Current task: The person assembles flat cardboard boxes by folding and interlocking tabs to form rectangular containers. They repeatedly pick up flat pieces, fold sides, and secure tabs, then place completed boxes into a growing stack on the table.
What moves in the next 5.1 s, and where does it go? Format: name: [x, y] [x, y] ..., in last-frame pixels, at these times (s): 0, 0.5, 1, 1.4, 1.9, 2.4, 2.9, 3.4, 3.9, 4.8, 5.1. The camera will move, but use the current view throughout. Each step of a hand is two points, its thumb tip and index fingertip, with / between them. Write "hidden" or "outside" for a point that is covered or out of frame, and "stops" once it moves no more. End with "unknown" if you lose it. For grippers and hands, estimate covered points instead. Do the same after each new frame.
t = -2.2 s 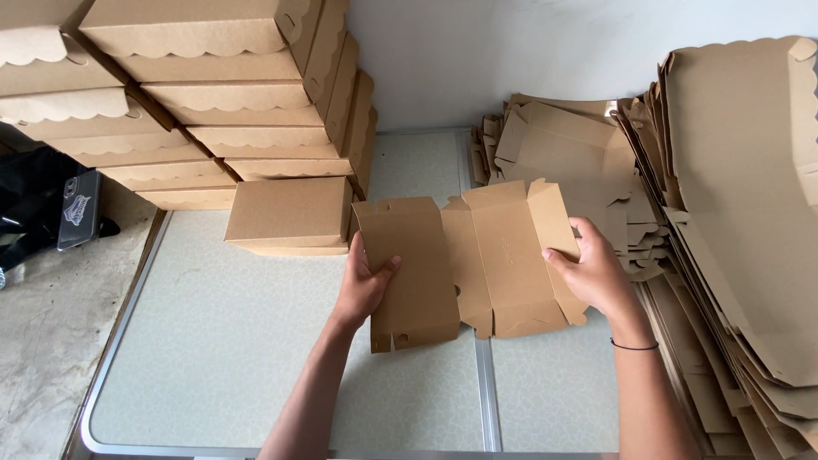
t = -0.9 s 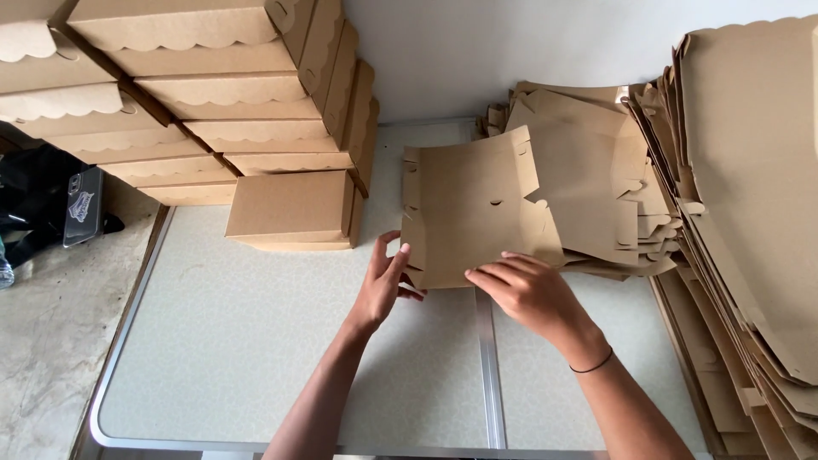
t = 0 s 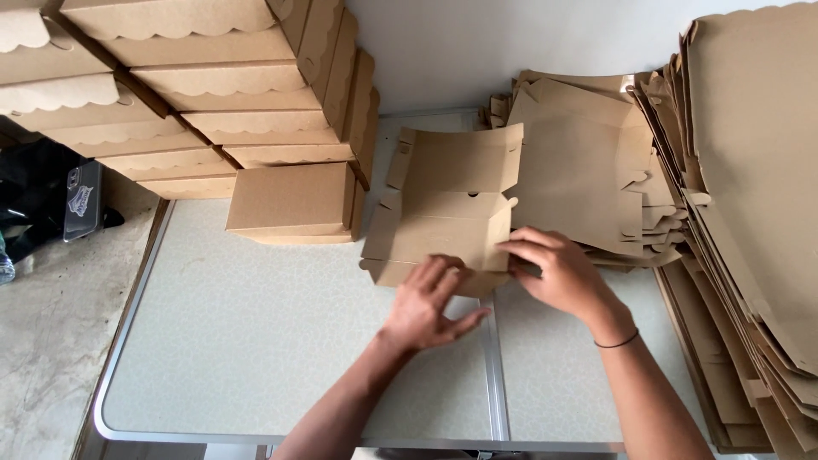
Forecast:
brown cardboard box blank with hinged lid: [450, 211] [432, 215] [437, 215] [431, 203] [426, 198] stops
left hand: [484, 309]/[472, 276] [458, 271]/[451, 252] [446, 261]/[451, 249] [438, 256]/[445, 252] [445, 264]/[451, 257] [448, 263]/[452, 257] [444, 260]/[446, 252] [445, 261]/[448, 251] [443, 255]/[445, 239] [452, 259]/[453, 252] [446, 262]/[447, 248]
right hand: [505, 270]/[496, 250] [485, 285]/[457, 262] [467, 303]/[465, 297] [460, 271]/[462, 278] [461, 264]/[467, 271] [461, 267]/[465, 264] [447, 290]/[452, 263] [453, 280]/[447, 274] [451, 273]/[455, 258] [453, 276]/[452, 269] [450, 278]/[472, 247]

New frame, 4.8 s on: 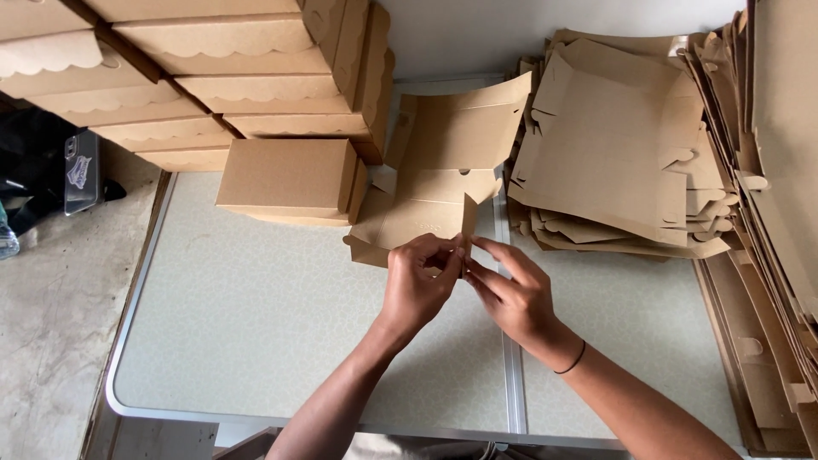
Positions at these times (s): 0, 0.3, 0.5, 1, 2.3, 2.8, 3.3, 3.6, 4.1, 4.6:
brown cardboard box blank with hinged lid: [442, 180] [441, 181] [470, 190] [431, 211] [423, 205] [423, 207] stops
left hand: [463, 252]/[464, 244] [457, 256]/[458, 240] [442, 271]/[450, 239] [461, 289]/[467, 249] [449, 255]/[455, 252] [449, 265]/[453, 266] [456, 262]/[457, 255] stops
right hand: [463, 270]/[462, 264] [460, 271]/[485, 239] [486, 247]/[525, 199] [479, 248]/[481, 222] [475, 251]/[455, 241] [475, 253]/[460, 249] [469, 260]/[465, 256] [475, 245]/[476, 238] [476, 238]/[470, 237] [467, 242]/[469, 233]

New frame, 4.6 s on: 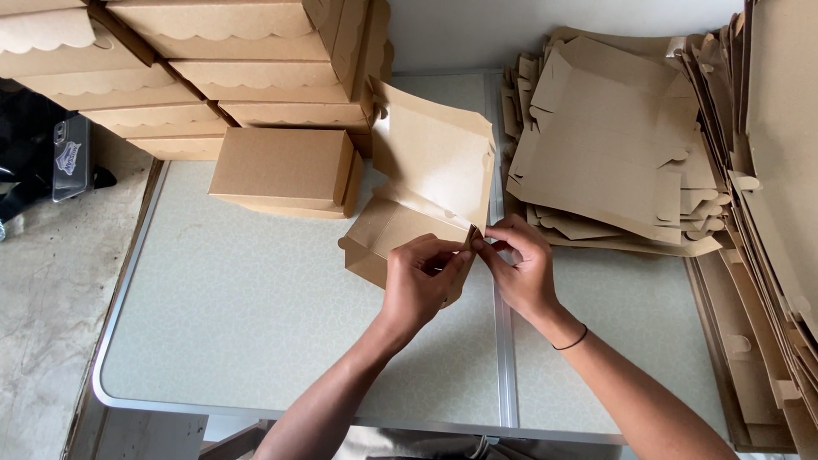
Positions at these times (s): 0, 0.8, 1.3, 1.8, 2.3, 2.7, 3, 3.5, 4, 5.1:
brown cardboard box blank with hinged lid: [423, 204] [523, 174] [510, 203] [461, 210] [448, 214] [445, 225] [420, 245] [412, 244] [419, 234] [425, 227]
left hand: [464, 259]/[464, 248] [445, 275]/[446, 242] [436, 258]/[444, 260] [474, 287]/[471, 282] [463, 267]/[461, 256] [451, 271]/[465, 258] [453, 286]/[462, 275] [457, 286]/[459, 278] [457, 259]/[457, 253] [458, 251]/[461, 244]
right hand: [473, 241]/[475, 231] [588, 197]/[582, 200] [645, 176]/[589, 173] [499, 286]/[500, 272] [471, 297]/[471, 274] [474, 291]/[461, 275] [478, 307]/[464, 293] [478, 284]/[471, 283] [475, 259]/[504, 219] [487, 246]/[501, 223]

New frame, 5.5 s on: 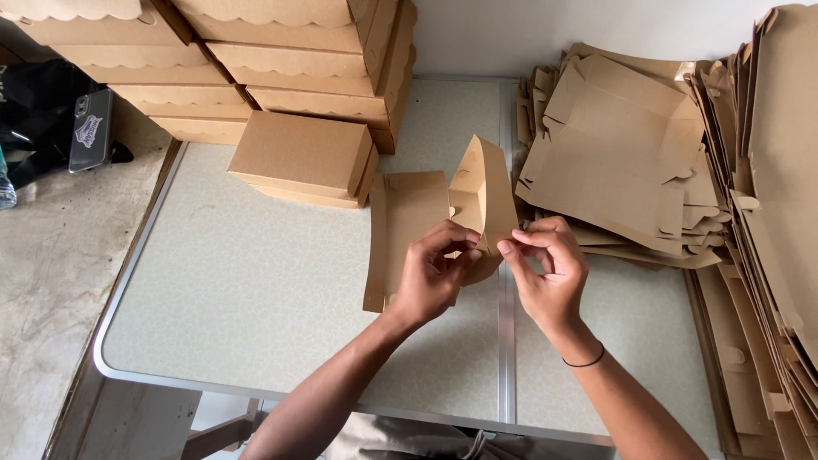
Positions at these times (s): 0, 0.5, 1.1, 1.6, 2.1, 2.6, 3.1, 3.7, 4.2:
brown cardboard box blank with hinged lid: [447, 224] [454, 206] [444, 217] [447, 224] [448, 223] [448, 224] [447, 226] [489, 195] [490, 193]
left hand: [475, 249]/[478, 243] [488, 265]/[482, 211] [460, 242]/[446, 207] [477, 248]/[475, 235] [482, 256]/[484, 251] [485, 255]/[482, 254] [474, 250]/[475, 241] [482, 259]/[479, 258] [482, 248]/[474, 245]
right hand: [505, 241]/[515, 235] [479, 263]/[499, 226] [493, 272]/[483, 256] [502, 262]/[504, 261] [502, 248]/[514, 252] [497, 252]/[511, 251] [472, 290]/[475, 258] [523, 238]/[549, 203] [505, 254]/[502, 260]

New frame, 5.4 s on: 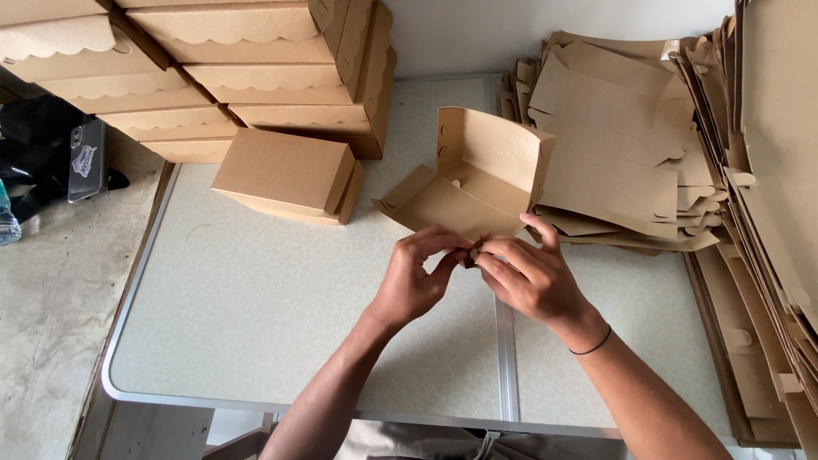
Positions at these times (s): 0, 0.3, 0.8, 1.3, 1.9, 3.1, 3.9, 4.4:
brown cardboard box blank with hinged lid: [473, 188] [473, 187] [476, 180] [474, 184] [474, 182] [457, 198] [454, 207] [451, 210]
left hand: [465, 254]/[475, 245] [467, 255]/[477, 247] [464, 255]/[476, 250] [463, 257]/[474, 245] [460, 254]/[468, 242] [447, 284]/[468, 250] [448, 293]/[463, 265] [442, 294]/[457, 270]
right hand: [480, 254]/[478, 260] [482, 253]/[474, 259] [487, 255]/[477, 263] [483, 257]/[477, 266] [478, 264]/[477, 272] [460, 291]/[468, 297] [458, 309]/[462, 307] [455, 311]/[459, 308]

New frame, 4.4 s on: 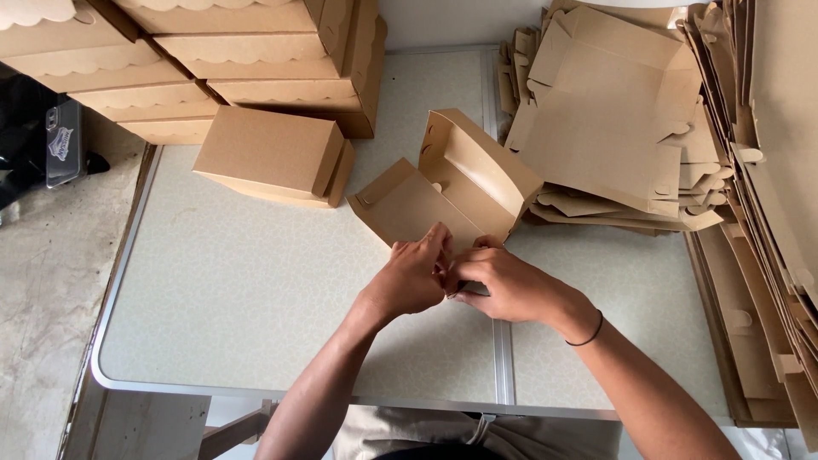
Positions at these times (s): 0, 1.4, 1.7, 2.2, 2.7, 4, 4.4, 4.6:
brown cardboard box blank with hinged lid: [446, 195] [449, 208] [466, 194] [477, 237] [464, 203] [404, 227] [403, 232] [400, 233]
left hand: [438, 283]/[454, 258] [437, 250]/[447, 229] [375, 187]/[376, 183] [417, 225]/[406, 237] [455, 239]/[459, 258] [469, 255]/[466, 251] stops
right hand: [452, 300]/[455, 296] [457, 298]/[460, 298] [505, 271]/[491, 266] [619, 180]/[611, 157] [449, 284]/[485, 246] [475, 246]/[479, 249] [470, 248]/[482, 255] [468, 251]/[478, 256]

